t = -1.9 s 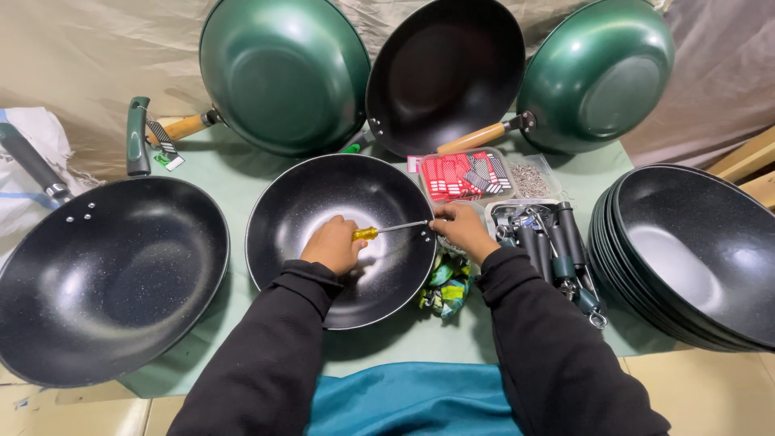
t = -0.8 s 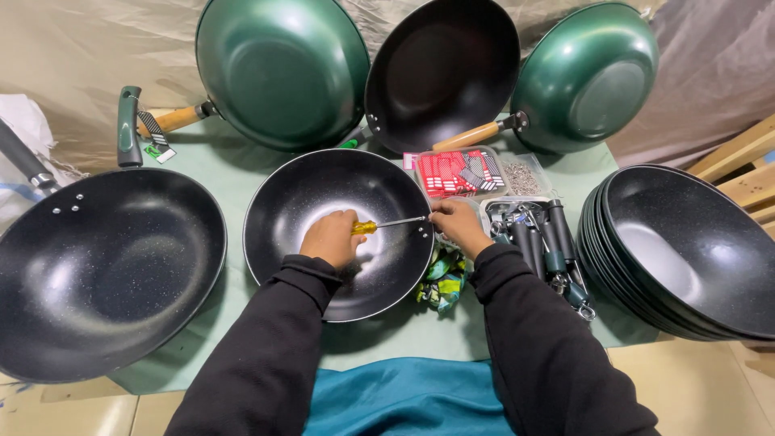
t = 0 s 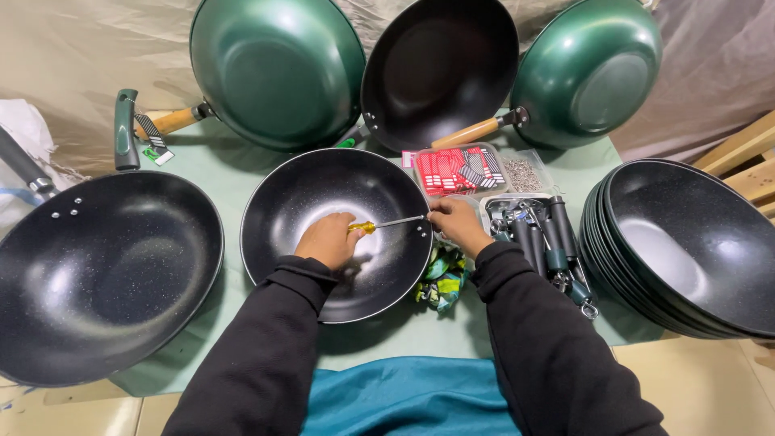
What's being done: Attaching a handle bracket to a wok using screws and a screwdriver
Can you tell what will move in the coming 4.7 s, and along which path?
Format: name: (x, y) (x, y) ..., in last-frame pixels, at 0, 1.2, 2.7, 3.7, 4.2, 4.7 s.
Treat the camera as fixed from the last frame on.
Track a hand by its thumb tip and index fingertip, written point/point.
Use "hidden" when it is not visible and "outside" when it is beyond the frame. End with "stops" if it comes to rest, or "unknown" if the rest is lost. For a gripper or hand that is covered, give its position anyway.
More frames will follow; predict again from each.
right hand: (427, 217)/(427, 208) (427, 217)/(426, 210) (428, 216)/(425, 209) (427, 214)/(426, 205) (445, 208)/(451, 209) (442, 214)/(452, 214)

